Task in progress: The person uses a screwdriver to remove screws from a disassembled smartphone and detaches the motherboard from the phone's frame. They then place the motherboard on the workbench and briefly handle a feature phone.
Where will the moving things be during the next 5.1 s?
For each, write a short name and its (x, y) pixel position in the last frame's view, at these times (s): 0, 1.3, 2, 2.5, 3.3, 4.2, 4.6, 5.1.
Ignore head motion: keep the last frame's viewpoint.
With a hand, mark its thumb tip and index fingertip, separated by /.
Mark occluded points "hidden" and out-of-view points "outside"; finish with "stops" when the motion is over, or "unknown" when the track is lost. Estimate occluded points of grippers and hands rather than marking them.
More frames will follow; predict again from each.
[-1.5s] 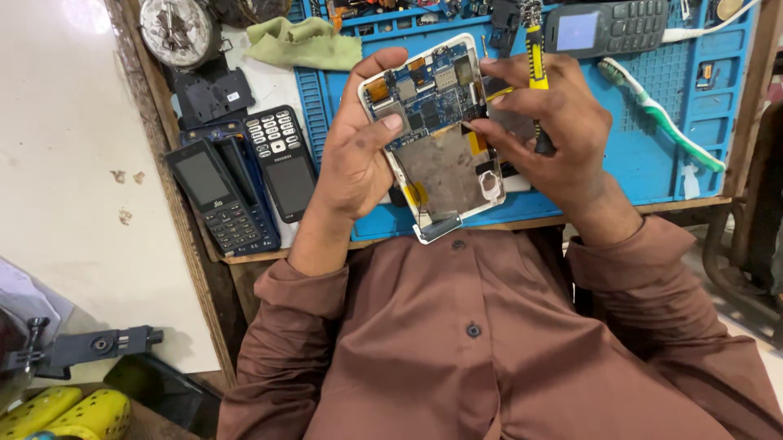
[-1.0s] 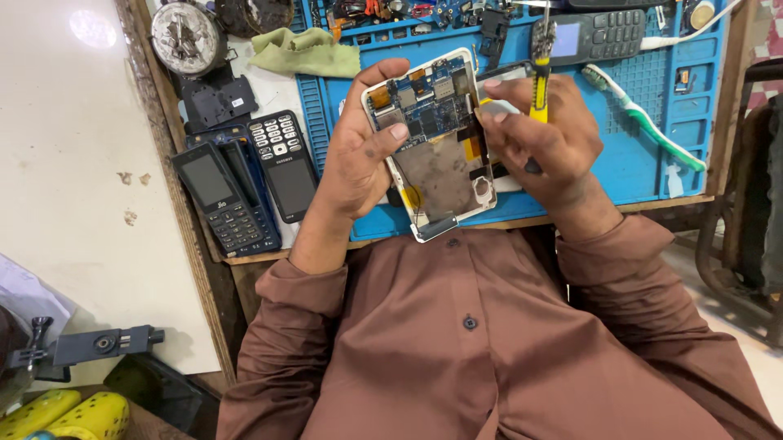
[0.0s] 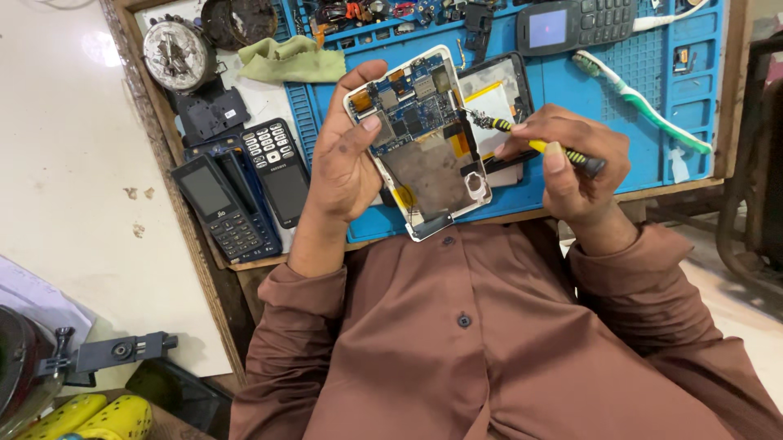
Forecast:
yellow and black screwdriver: (536, 142) (494, 158) (500, 147) (507, 145) (532, 156) (540, 156) (533, 146) (549, 152)
white smartphone frame: (420, 145) (420, 148) (439, 151) stops
blue motherboard: (407, 106) (406, 113) (422, 112) stops
left hand: (377, 122)/(380, 64) (401, 139)/(374, 62) (435, 159)/(393, 55) (427, 147)/(405, 59) (426, 148)/(398, 65) (425, 149)/(397, 74) stops
right hand: (546, 145)/(518, 124) (490, 176)/(483, 166) (504, 169)/(496, 159) (506, 164)/(505, 141) (531, 153)/(521, 142) (535, 154)/(524, 143) (523, 149)/(514, 135) (550, 149)/(535, 142)

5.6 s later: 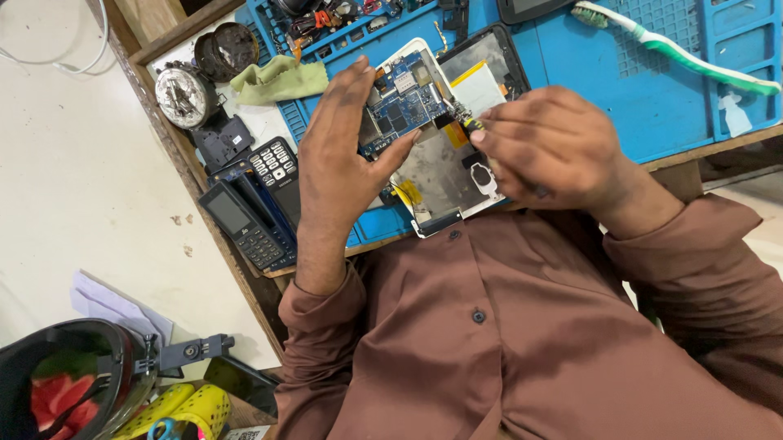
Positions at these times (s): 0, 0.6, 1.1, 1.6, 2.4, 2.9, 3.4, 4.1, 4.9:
yellow and black screwdriver: (480, 132) (470, 126) (516, 128) (498, 108) (508, 97) (440, 72) (458, 74) (461, 84) (476, 12)
white smartphone frame: (431, 144) (429, 145) (423, 146) (411, 134) (404, 131) (398, 141) (405, 149) (410, 154) (422, 136)
blue motherboard: (404, 104) (401, 104) (395, 106) (395, 95) (392, 99) (391, 112) (400, 125) (404, 126) (420, 105)
left hand: (416, 136)/(370, 70) (415, 138)/(369, 69) (412, 138)/(361, 69) (407, 133)/(371, 71) (383, 120)/(341, 66) (394, 144)/(345, 76) (355, 128)/(352, 97) (363, 131)/(356, 105) (426, 150)/(391, 84)
right hand: (491, 150)/(480, 138) (485, 147)/(475, 127) (508, 130)/(498, 114) (482, 102)/(483, 88) (497, 109)/(491, 78) (410, 153)/(409, 101) (424, 161)/(425, 110) (431, 169)/(425, 116) (453, 63)/(463, 33)

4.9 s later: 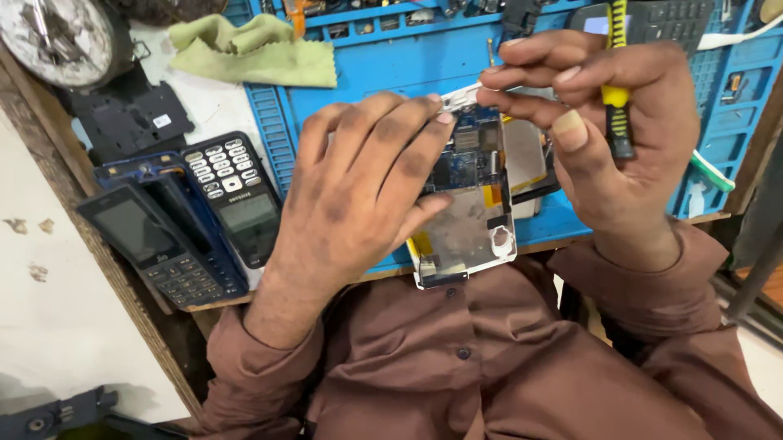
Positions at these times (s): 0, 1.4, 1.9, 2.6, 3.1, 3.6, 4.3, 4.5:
yellow and black screwdriver: (617, 67) (687, 56) (647, 111) (607, 113) (591, 130) (582, 138) (587, 129) (643, 138)
left hand: (450, 205)/(435, 123) (465, 198)/(448, 104) (470, 202)/(435, 109) (476, 211)/(439, 110) (478, 206)/(440, 114) (480, 208)/(444, 116) (471, 201)/(441, 115) (471, 201)/(440, 115)
right hand: (568, 131)/(569, 83) (631, 99)/(634, 74) (583, 163)/(592, 133) (510, 186)/(562, 156) (509, 182)/(543, 173) (513, 186)/(546, 188) (513, 189)/(546, 176) (572, 187)/(595, 136)

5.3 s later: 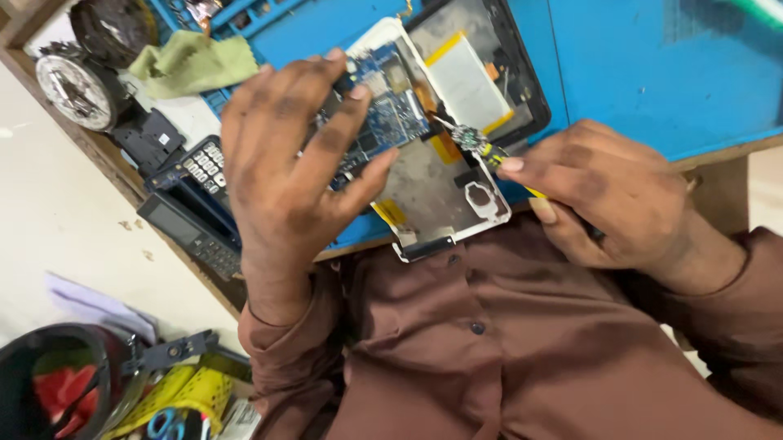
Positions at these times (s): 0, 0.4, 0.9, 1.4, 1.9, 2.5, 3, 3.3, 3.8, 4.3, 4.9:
yellow and black screwdriver: (509, 166) (498, 147) (477, 144) (483, 144) (487, 144) (509, 139) (490, 147) (493, 150) (496, 161) (479, 168) (508, 148)
blue motherboard: (379, 112) (388, 108) (397, 103) (392, 103) (390, 105) (394, 106) (395, 108) (393, 110) (392, 113) (388, 107) (386, 100)
left hand: (392, 150)/(355, 95) (389, 147)/(364, 100) (389, 146)/(381, 88) (382, 146)/(384, 97) (385, 137)/(382, 102) (390, 137)/(386, 95) (392, 140)/(387, 97) (395, 137)/(387, 100) (405, 140)/(389, 106) (404, 143)/(391, 110) (382, 142)/(373, 110)
right hand: (532, 186)/(514, 162) (512, 169)/(504, 149) (493, 171)/(482, 146) (504, 168)/(489, 137) (511, 166)/(490, 144) (524, 158)/(503, 125) (513, 168)/(495, 141) (514, 167)/(499, 142) (516, 179)/(499, 149) (501, 187)/(488, 159) (520, 163)/(510, 135)

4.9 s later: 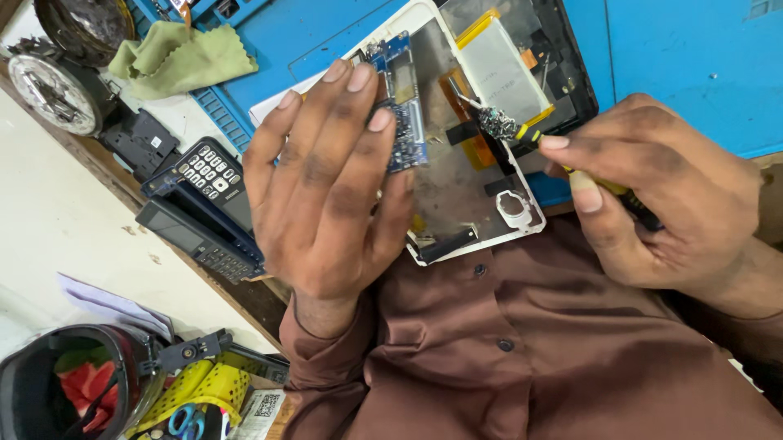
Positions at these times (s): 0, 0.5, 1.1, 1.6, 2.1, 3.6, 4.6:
yellow and black screwdriver: (558, 154) (545, 135) (539, 139) (614, 87) hidden (474, 111) (516, 37)
blue motherboard: (396, 108) (370, 79) (342, 81) (313, 111) (378, 116) (357, 125) (371, 115)
left hand: (395, 158)/(380, 122) (356, 128)/(338, 89) (309, 132)/(283, 95) (250, 78)/(239, 111) (314, 85)/(313, 146) (334, 75)/(347, 61) (300, 131)/(297, 92)
right hand: (574, 172)/(561, 139) (564, 164)/(553, 130) (557, 168)/(541, 137) (574, 175)/(565, 147) (544, 175)/(531, 145) (410, 152)/(413, 161) (449, 108)/(467, 99)

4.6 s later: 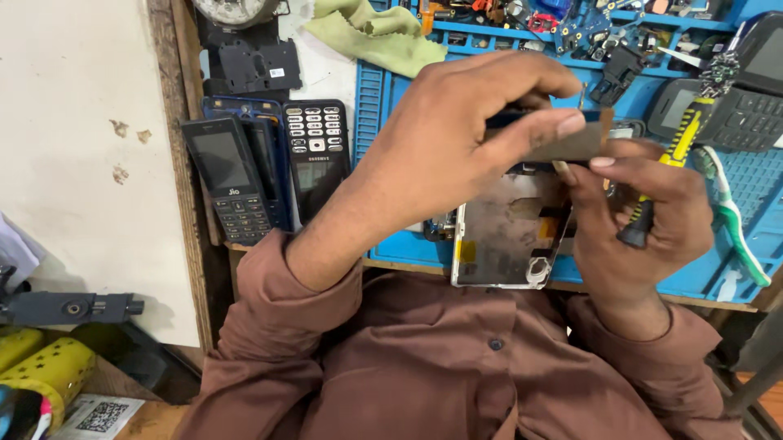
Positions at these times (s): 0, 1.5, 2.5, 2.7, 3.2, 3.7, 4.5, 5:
yellow and black screwdriver: (675, 154) (644, 319) hidden hidden hidden hidden (634, 245) (621, 224)
white smartphone frame: (509, 214) (523, 244) (533, 280) (533, 282) (535, 274) (537, 261) (519, 209) (511, 210)
blue motherboard: (557, 142) (514, 290) (488, 347) (487, 351) (497, 341) (502, 316) (508, 248) (503, 238)
left hand: (571, 121)/(559, 93) (463, 249)/(468, 232) (465, 258)/(465, 245) (469, 260)/(471, 246) (462, 256)/(469, 242) (463, 250)/(470, 229) (463, 221)/(456, 208) (450, 218)/(443, 203)
right hand: (572, 170)/(609, 171) (584, 309)/(570, 302) (579, 327)/(565, 315) (576, 329)/(561, 317) (568, 323)/(556, 309) (584, 337)/(568, 325) (551, 285)/(569, 262) (537, 256)/(543, 244)

